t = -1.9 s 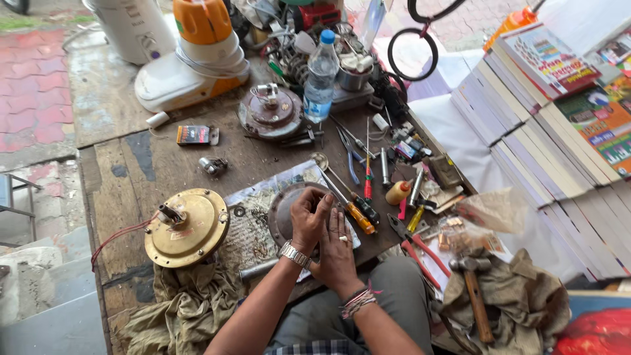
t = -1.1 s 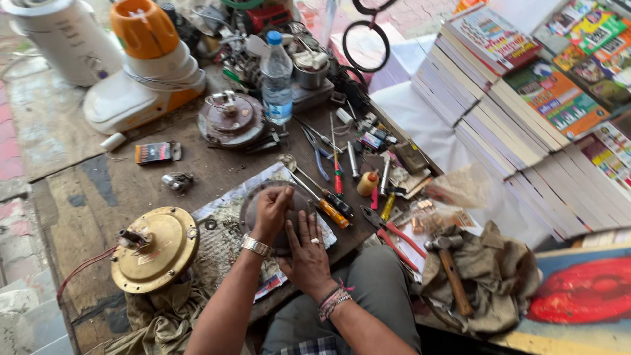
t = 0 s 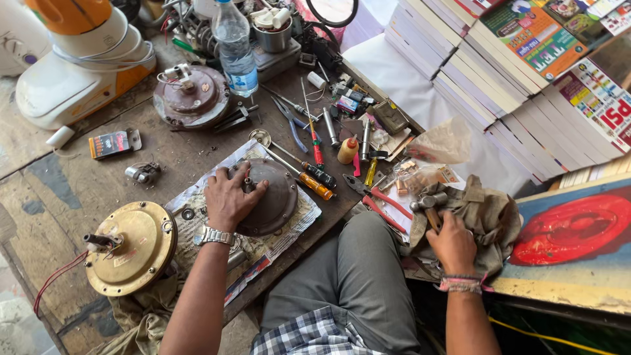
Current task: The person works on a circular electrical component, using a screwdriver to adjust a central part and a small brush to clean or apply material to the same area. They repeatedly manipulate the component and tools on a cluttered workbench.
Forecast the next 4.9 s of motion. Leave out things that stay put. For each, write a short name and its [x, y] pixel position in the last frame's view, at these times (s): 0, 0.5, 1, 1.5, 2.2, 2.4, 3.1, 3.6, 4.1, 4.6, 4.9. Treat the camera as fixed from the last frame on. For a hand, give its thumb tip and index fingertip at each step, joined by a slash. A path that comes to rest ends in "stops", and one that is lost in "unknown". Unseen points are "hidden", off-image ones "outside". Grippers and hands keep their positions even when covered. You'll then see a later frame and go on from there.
dark round fan motor housing: [261, 196] [257, 183] [250, 185] [251, 184] [270, 200] [266, 199] [267, 200] [268, 199] [267, 201] [261, 195] [258, 195]
wooden-handled hammer: [434, 217] [393, 218] [308, 224] [307, 222] [412, 214] [427, 230] [427, 230] [428, 217] [436, 214] [322, 228] [315, 211]
left hand: [265, 185]/[246, 165] [256, 163]/[239, 171] [248, 162]/[235, 171] [255, 174]/[234, 163] [278, 188]/[256, 162] [278, 175]/[274, 169] [269, 166]/[273, 184] [278, 203]/[254, 161] [274, 181]/[255, 165] [262, 170]/[256, 170] [260, 170]/[252, 166]
right hand: [430, 231]/[443, 215] [376, 219]/[381, 223] [297, 230]/[297, 223] [299, 229]/[303, 219] [386, 222]/[395, 204] [296, 223]/[308, 202] [286, 218]/[299, 194] [423, 232]/[433, 214] [433, 223]/[450, 203] [322, 236]/[318, 233] [319, 215]/[315, 216]

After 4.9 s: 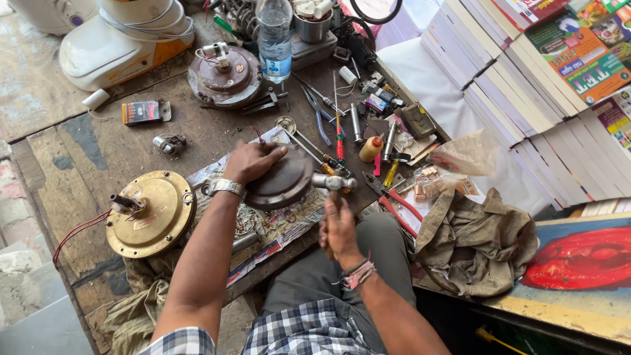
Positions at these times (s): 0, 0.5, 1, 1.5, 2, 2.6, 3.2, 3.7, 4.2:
dark round fan motor housing: [277, 176] [281, 170] [288, 184] stops
wooden-handled hammer: [334, 197] [360, 191] [448, 224] [448, 236] stops
orange-handled screwdriver: [326, 168] [326, 168] [326, 168] [326, 168] [326, 168] [327, 170] [376, 170] [358, 168] [358, 151]
left hand: [283, 151]/[274, 146] [289, 154]/[273, 145] [302, 175]/[284, 148] [287, 159]/[285, 181] [283, 160]/[283, 183] [301, 192]/[267, 160] [303, 199]/[279, 161] stops
right hand: [336, 202]/[331, 204] [352, 205]/[350, 210] [436, 230]/[447, 217] [309, 203]/[304, 200] [314, 201]/[309, 202] [336, 187]/[345, 175] [382, 168]/[394, 146] [360, 175]/[374, 152] [353, 158]/[362, 133]

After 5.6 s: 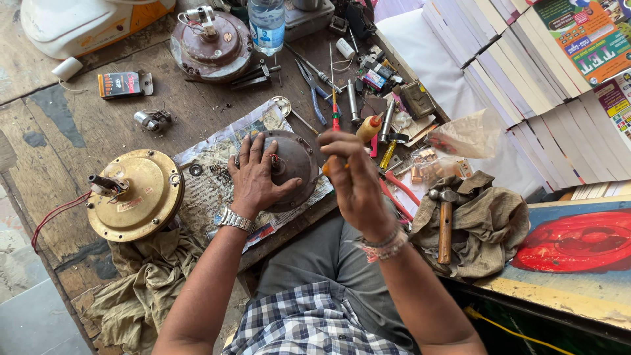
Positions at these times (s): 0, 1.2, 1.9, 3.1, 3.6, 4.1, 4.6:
dark round fan motor housing: [281, 170] [282, 173] [276, 169] [281, 178] [278, 176] [282, 173] [290, 140]
black-handled screwdriver: [307, 123] [307, 123] [307, 123] [307, 123] [307, 123] [334, 146] [365, 111]
left hand: [300, 184]/[274, 143] [300, 185]/[273, 146] [281, 161]/[280, 151] [286, 226]/[275, 203] [281, 243]/[275, 228] [289, 186]/[267, 140] [249, 162]/[226, 125]
right hand: [334, 166]/[334, 157] [320, 151]/[313, 155] [322, 163]/[328, 147] [304, 210]/[299, 181] [309, 209]/[304, 181] [338, 160]/[344, 142] [370, 111]/[382, 82]

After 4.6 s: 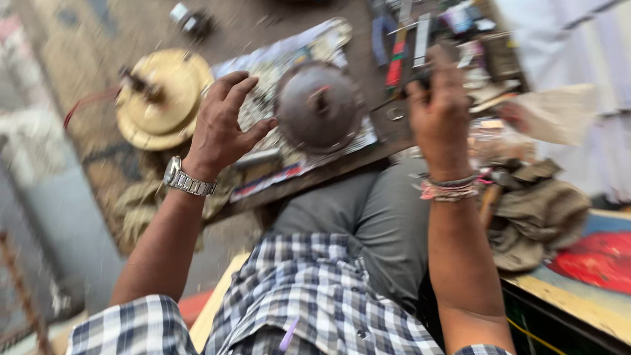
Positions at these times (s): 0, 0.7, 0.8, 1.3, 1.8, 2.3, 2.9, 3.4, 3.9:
dark round fan motor housing: [319, 106] [297, 139] [295, 143] [303, 142] stops
black-handled screwdriver: [418, 81] [390, 125] [400, 127] [393, 105] [369, 97] [360, 93] [358, 84] [358, 77] [355, 75]
left hand: [273, 125]/[254, 81] [300, 152]/[281, 89] [306, 150]/[293, 90] [316, 151]/[297, 97] [318, 152]/[300, 99] [318, 150]/[300, 98] [310, 137]/[315, 125] stops
right hand: [414, 83]/[436, 50] [375, 125]/[429, 100] [375, 131]/[432, 104] [364, 114]/[408, 78] [348, 108]/[367, 73] [344, 75]/[344, 83] [344, 60]/[346, 70] [346, 78]/[362, 50] [344, 70]/[350, 58]

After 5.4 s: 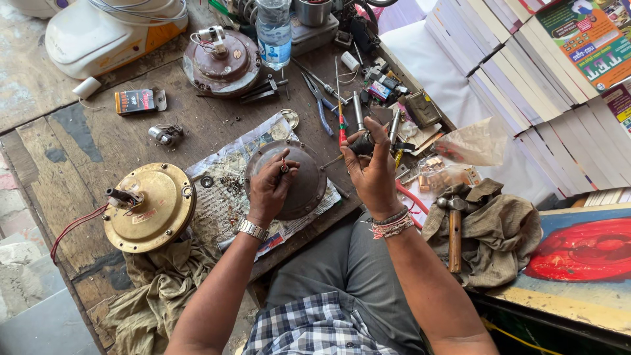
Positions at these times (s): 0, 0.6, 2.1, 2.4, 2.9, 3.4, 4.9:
black-handled screwdriver: [359, 146] [354, 145] [335, 154] [335, 155] [334, 157] [335, 156] [336, 146]
right hand: [344, 149]/[368, 119] [337, 149]/[360, 119] [323, 149]/[339, 126] [322, 150]/[338, 120] [326, 146]/[342, 125] [328, 146]/[338, 122] [330, 155]/[327, 127]

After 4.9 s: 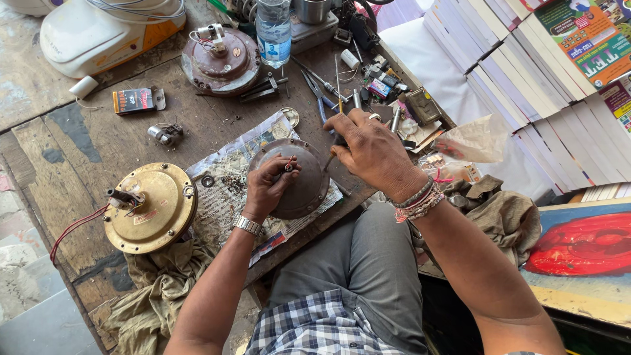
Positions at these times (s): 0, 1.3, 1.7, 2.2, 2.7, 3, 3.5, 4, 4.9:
black-handled screwdriver: [338, 143] [352, 126] [364, 153] [349, 152] [342, 147] [342, 145] [342, 140] [342, 142] [339, 138]
right hand: [332, 152]/[330, 124] [338, 131]/[369, 92] [348, 159]/[371, 123] [338, 163]/[348, 131] [327, 155]/[335, 123] [329, 154]/[333, 114] [327, 151]/[335, 112] [328, 152]/[337, 109] [327, 153]/[333, 114]

